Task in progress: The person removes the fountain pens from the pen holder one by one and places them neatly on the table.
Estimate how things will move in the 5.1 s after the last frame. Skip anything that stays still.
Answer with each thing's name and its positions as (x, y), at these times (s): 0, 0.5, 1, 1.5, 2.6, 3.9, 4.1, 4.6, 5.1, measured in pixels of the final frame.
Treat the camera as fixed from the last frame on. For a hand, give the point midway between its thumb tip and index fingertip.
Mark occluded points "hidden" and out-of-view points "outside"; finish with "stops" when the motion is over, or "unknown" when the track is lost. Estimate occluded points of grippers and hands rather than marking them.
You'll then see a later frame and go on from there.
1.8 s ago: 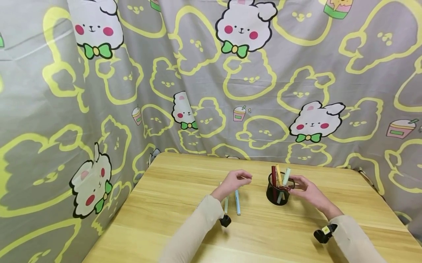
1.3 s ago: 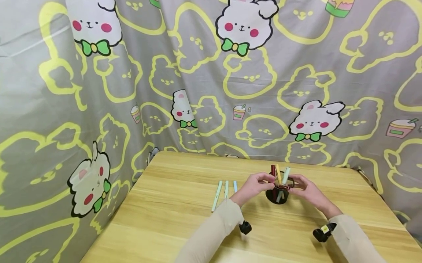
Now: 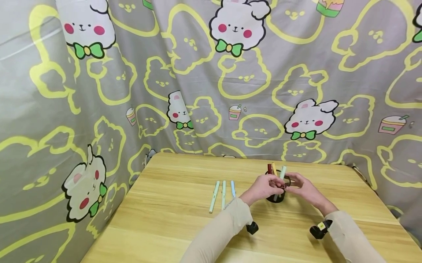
dark red fountain pen: (281, 186) (281, 186) (279, 186) (276, 185) (271, 178) (212, 179) (207, 181) (202, 190) (208, 194)
left hand: (287, 189) (285, 189) (283, 189) (282, 189) (272, 170) (207, 162) (203, 164) (201, 172) (205, 176)

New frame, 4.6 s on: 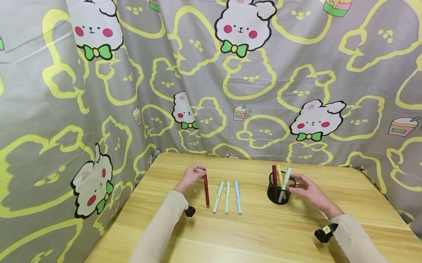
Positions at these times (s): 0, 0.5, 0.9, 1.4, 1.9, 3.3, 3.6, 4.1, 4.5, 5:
dark red fountain pen: (206, 190) (212, 194) stops
left hand: (206, 172) (209, 176) (212, 178) (215, 182) (216, 183) (216, 184) (215, 177) (238, 171) (260, 172) (272, 173)

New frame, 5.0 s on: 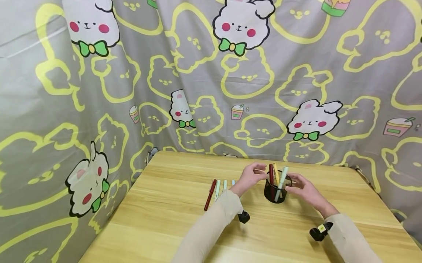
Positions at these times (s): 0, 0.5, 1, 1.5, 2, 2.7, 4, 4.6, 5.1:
dark red fountain pen: (272, 181) (271, 181) (272, 181) (271, 181) (270, 180) (267, 170) (205, 175) (198, 184) (199, 188)
left hand: (269, 172) (273, 169) (273, 168) (273, 168) (273, 168) (265, 155) (203, 159) (196, 170) (198, 174)

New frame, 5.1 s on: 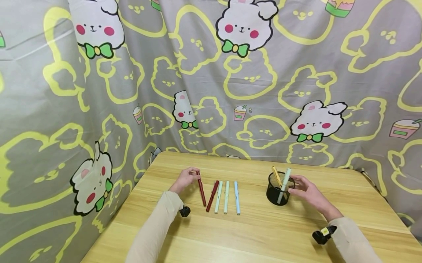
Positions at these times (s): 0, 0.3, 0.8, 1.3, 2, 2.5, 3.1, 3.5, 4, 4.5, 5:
dark red fountain pen: (201, 189) (206, 193) (206, 194) (207, 194) (210, 194) (209, 194) (210, 196) (212, 192) stops
left hand: (200, 175) (204, 179) (206, 181) (208, 181) (212, 182) (213, 182) (211, 181) (221, 172) (248, 171) (267, 170) (275, 170)

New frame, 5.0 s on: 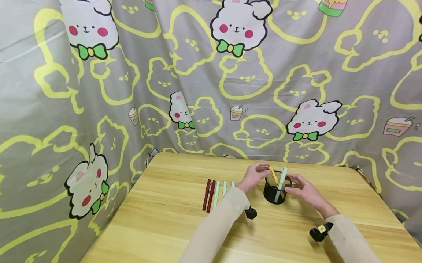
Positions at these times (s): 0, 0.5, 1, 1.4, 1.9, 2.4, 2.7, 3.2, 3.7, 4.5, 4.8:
yellow fountain pen: (274, 177) (274, 177) (274, 178) (272, 178) (270, 176) (265, 169) (259, 166) (238, 166) (218, 174) (200, 181) (197, 184)
left hand: (272, 169) (273, 169) (273, 169) (272, 168) (269, 163) (262, 153) (255, 149) (235, 150) (216, 158) (199, 165) (197, 167)

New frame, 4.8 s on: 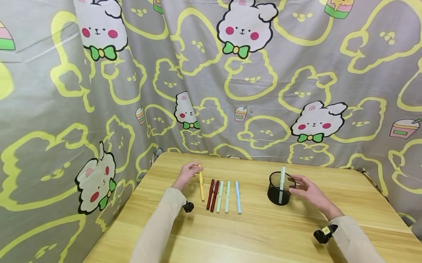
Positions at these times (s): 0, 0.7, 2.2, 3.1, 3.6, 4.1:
yellow fountain pen: (201, 183) (201, 187) (206, 194) stops
left hand: (201, 167) (202, 171) (209, 181) stops

